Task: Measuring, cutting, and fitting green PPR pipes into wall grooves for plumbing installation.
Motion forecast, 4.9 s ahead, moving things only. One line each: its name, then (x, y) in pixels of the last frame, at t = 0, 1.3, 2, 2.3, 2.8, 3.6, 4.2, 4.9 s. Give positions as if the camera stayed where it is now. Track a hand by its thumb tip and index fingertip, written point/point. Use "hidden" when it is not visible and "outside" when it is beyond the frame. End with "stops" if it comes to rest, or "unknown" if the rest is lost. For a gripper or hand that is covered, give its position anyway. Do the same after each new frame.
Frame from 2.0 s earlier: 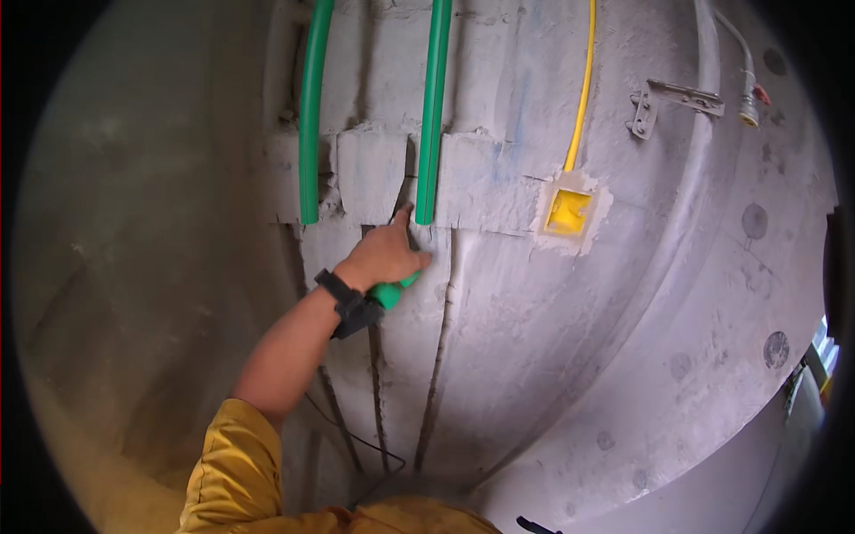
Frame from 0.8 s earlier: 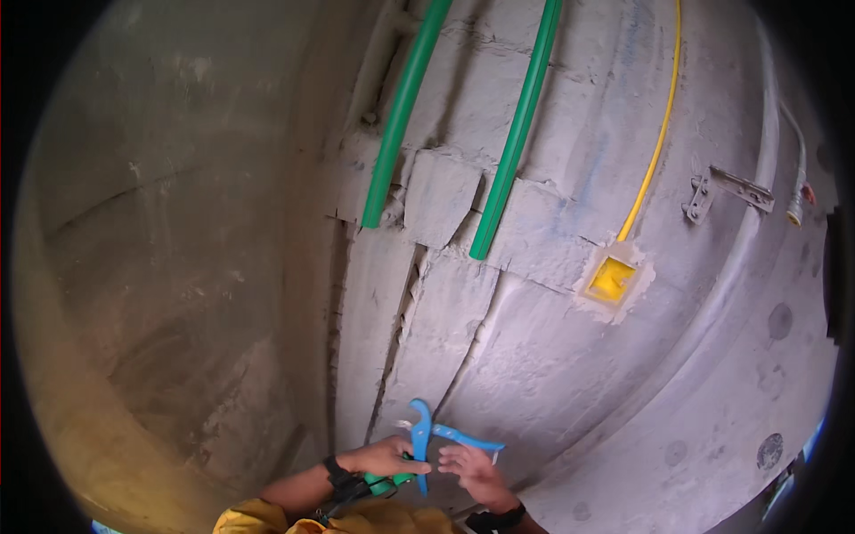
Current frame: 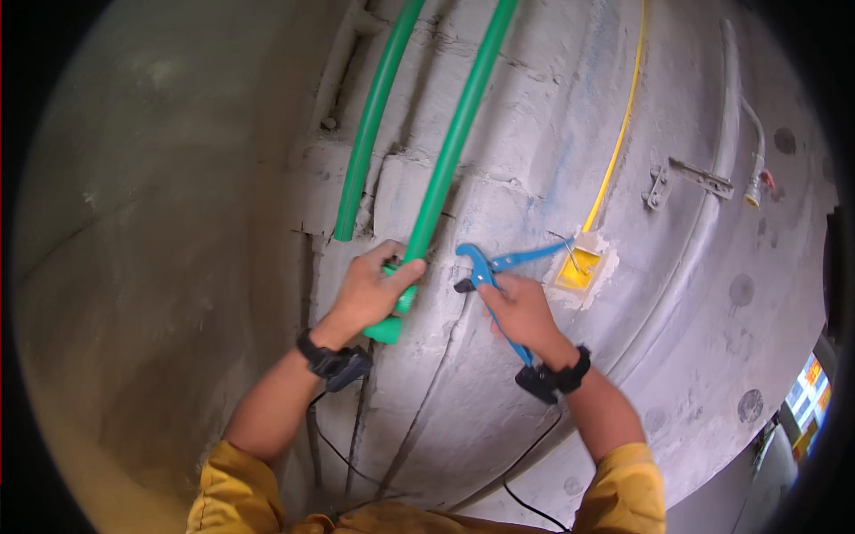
blue pipe cutter: (486, 274) (456, 261) (448, 247) (443, 243) (446, 250) (477, 340) (482, 297) (464, 475)
green threaded elbow fitting: (402, 294) (386, 292) (374, 292) (374, 293) (387, 293) (423, 309) (414, 369) (437, 470)
green threaded elbow fitting: (383, 328) (352, 328) (348, 327) (351, 328) (368, 329) (416, 355) (434, 307) (318, 504)
long green PPR pipe: (460, 133) (415, 170) (420, 156) (427, 153) (446, 149) (473, 141) (479, 136) hidden
left hand: (425, 264)/(414, 263) (395, 264)/(386, 263) (394, 262)/(383, 265) (398, 265)/(386, 264) (416, 267)/(404, 268) (434, 294)/(422, 295) (465, 249)/(443, 241) (314, 475)/(319, 482)
right hand: (483, 288)/(489, 308) (444, 260)/(456, 268) (433, 251)/(449, 264) (433, 250)/(445, 266) (438, 261)/(446, 280) (444, 331)/(444, 325) (456, 280)/(457, 280) (445, 488)/(447, 486)

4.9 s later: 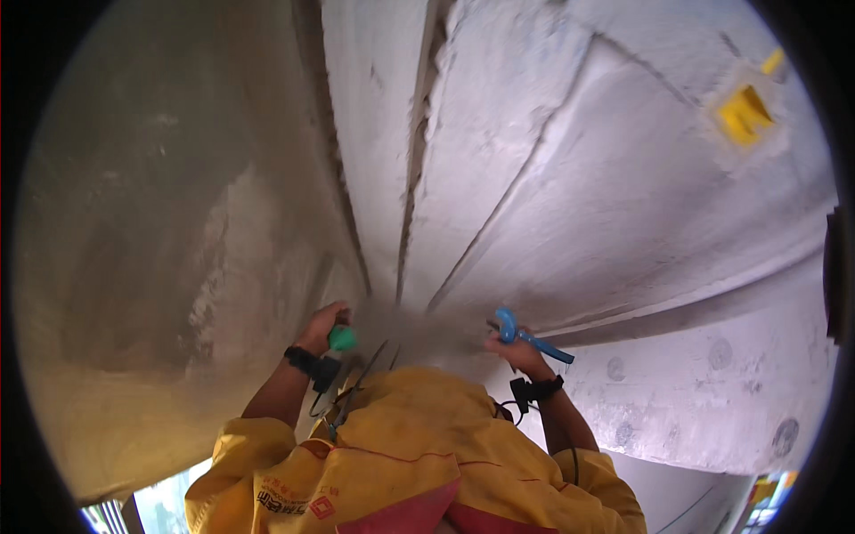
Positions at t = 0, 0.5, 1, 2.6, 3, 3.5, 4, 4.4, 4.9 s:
blue pipe cutter: (513, 331) (491, 428) (496, 457) (477, 371) hidden hidden hidden (550, 176) (508, 64)
green threaded elbow fitting: (482, 322) (481, 374) (481, 374) (455, 374) hidden hidden hidden (508, 116) (503, 24)
green threaded elbow fitting: (342, 338) (353, 488) (277, 406) hidden (449, 176) (520, 43) (500, 55) (463, 47) (461, 44)
left hand: (342, 302)/(348, 310) (361, 487)/(358, 487) (281, 408)/(279, 399) (459, 399)/(458, 378) (478, 190)/(481, 168) outside/(532, 29) (525, 8)/(514, 21) (506, 14)/(481, 21) (502, 19)/outside
right hand: (486, 343)/(490, 338) (482, 439)/(488, 442) (483, 463)/(484, 464) (466, 394)/(462, 377) (511, 282)/(499, 267) (530, 231)/(525, 214) (529, 215)/(531, 197) (524, 147)/(540, 129) (502, 40)/(522, 35)

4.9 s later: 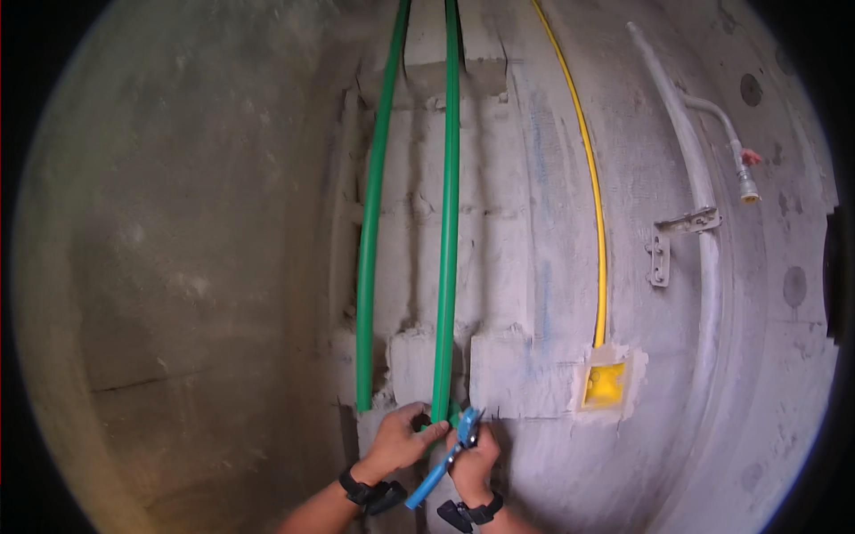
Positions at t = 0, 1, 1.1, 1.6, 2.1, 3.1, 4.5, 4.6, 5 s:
blue pipe cutter: (458, 445) (483, 449) (482, 449) (488, 446) (496, 444) hidden outside (469, 514) (493, 302)
green threaded elbow fitting: (456, 417) (456, 417) (454, 417) (460, 412) (462, 412) hidden outside (381, 521) (485, 315)
green threaded elbow fitting: (431, 442) (428, 440) (428, 436) (427, 440) (436, 440) (440, 442) (462, 441) stops
long green PPR pipe: (449, 216) (423, 308) (425, 314) (451, 326) (460, 338) (435, 295) (475, 303) (473, 302) (472, 291)
left hand: (445, 428)/(432, 414) (440, 415)/(431, 411) (439, 409)/(431, 403) (439, 412)/(438, 410) (445, 409)/(440, 413) (438, 415)/(438, 411) (456, 412)/(457, 407) stops
right hand: (453, 432)/(462, 427) (462, 427)/(468, 425) (459, 427)/(466, 424) (459, 425)/(470, 422) (462, 422)/(472, 419) outside outside (436, 515)/(435, 493) (514, 300)/(512, 296)

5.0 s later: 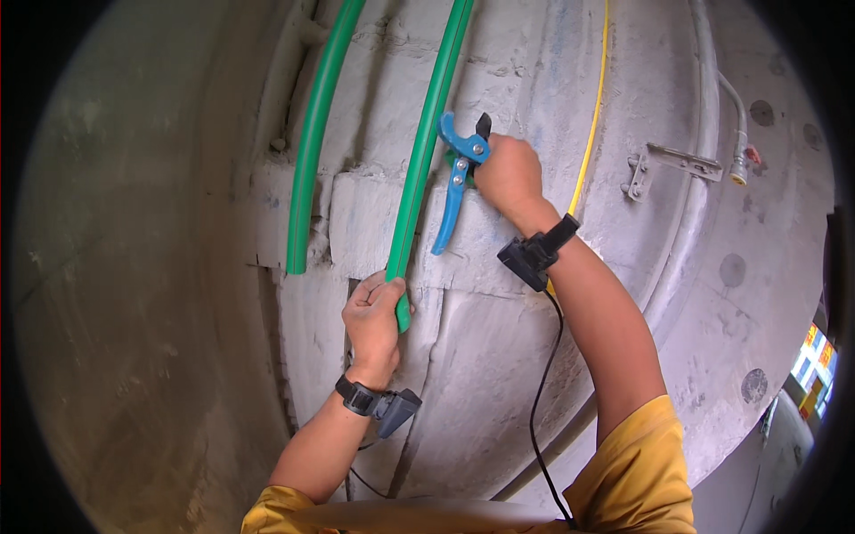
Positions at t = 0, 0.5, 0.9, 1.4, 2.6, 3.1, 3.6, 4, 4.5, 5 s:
blue pipe cutter: (462, 158) (494, 239) (466, 473) (479, 318) (444, 298) (449, 304) (449, 319) (453, 302) (449, 289) (440, 284)
green threaded elbow fitting: (402, 316) (400, 317) (416, 327) (416, 335) (420, 343) (401, 324) (415, 332) (425, 338) (417, 320) (415, 311)
long green PPR pipe: (425, 144) (422, 141) (437, 154) (437, 171) (438, 172) (431, 189) (429, 221) (443, 185) (439, 160) (461, 37)
left hand: (398, 280)/(394, 276) (396, 282)/(393, 279) (416, 292)/(411, 286) (418, 296)/(413, 292) (423, 313)/(411, 298) (437, 315)/(413, 273) (437, 330)/(389, 280) (433, 296)/(409, 276) (414, 274)/(406, 263) (410, 266)/(419, 286)
right hand: (489, 162)/(486, 157) (498, 249)/(508, 241) (478, 490)/(469, 479) (503, 339)/(491, 303) (484, 316)/(448, 283) (500, 323)/(473, 272) (492, 327)/(474, 290) (498, 320)/(483, 308) (473, 311)/(484, 298) (457, 302)/(482, 290)

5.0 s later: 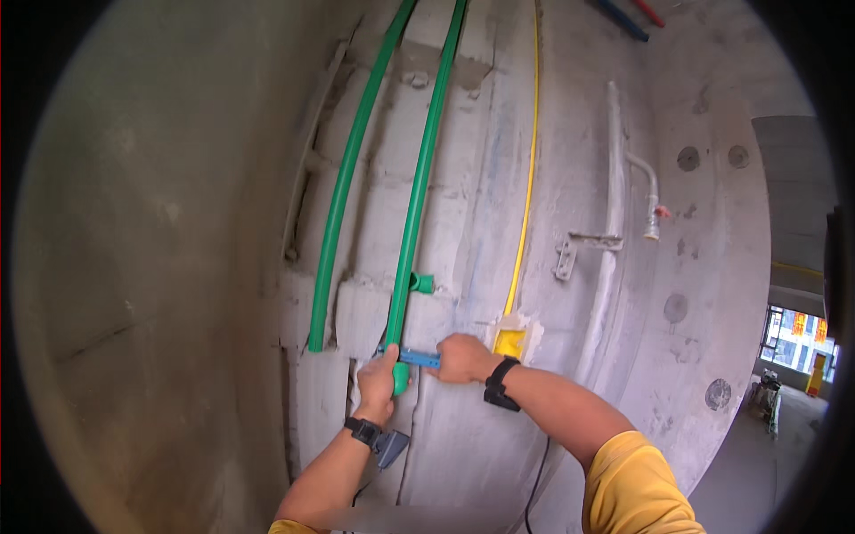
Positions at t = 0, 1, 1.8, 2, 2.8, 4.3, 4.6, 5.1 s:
blue pipe cutter: (417, 358) (418, 444) outside outside outside (439, 314) stops
green threaded elbow fitting: (399, 378) (375, 478) (373, 419) (384, 364) (362, 353) (392, 347) stops
long green PPR pipe: (422, 180) (417, 262) (417, 262) (417, 262) (417, 262) (417, 254) (415, 257) (408, 261)
left hand: (394, 345)/(401, 360) (381, 451)/(375, 450) (384, 435)/(368, 417) (389, 373)/(375, 354) (354, 346)/(364, 340) (395, 363)/(386, 340) stops
right hand: (430, 370)/(449, 361) (430, 465)/(453, 459) outside outside outside (402, 342)/(416, 335) (402, 339)/(419, 332) (399, 336)/(419, 329)

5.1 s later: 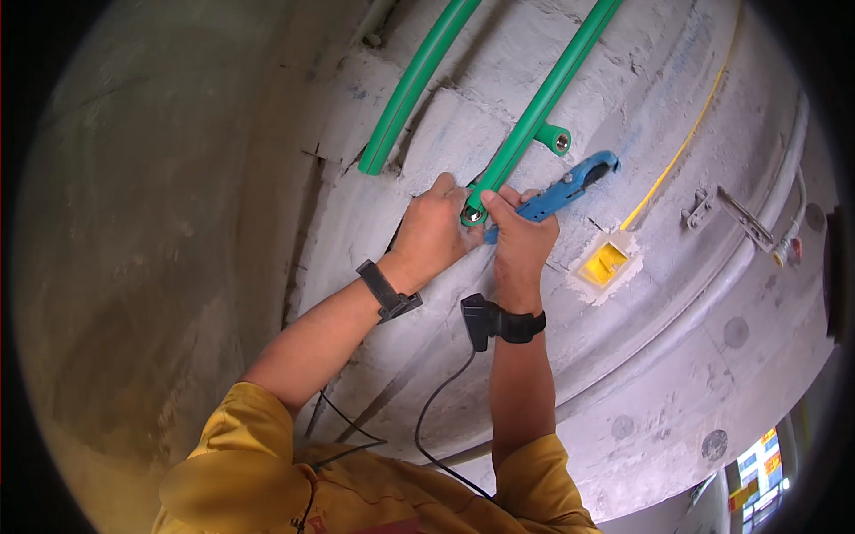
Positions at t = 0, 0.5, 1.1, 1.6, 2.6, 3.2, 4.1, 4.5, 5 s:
blue pipe cutter: (558, 195) (559, 194) (563, 206) (528, 218) hidden hidden (372, 527) (397, 460) (537, 353)
green threaded elbow fitting: (473, 210) (475, 209) (474, 208) (385, 346) outside outside outside hidden hidden
long green PPR pipe: (545, 101) (564, 89) (583, 66) (514, 133) stops
white strip of pipe clips: hidden hidden hidden hidden outside outside outside (374, 488) (479, 295)
left hand: (472, 227)/(466, 200) (475, 228)/(473, 198) (476, 230)/(472, 198) (367, 336)/(377, 322) outside outside outside (344, 475)/(348, 466) (431, 319)/(424, 305)
right hand: (488, 195)/(518, 195) (497, 195)/(520, 195) (504, 198)/(529, 202) (485, 246)/(499, 235) outside outside outside (369, 479)/(377, 473) (518, 332)/(518, 329)

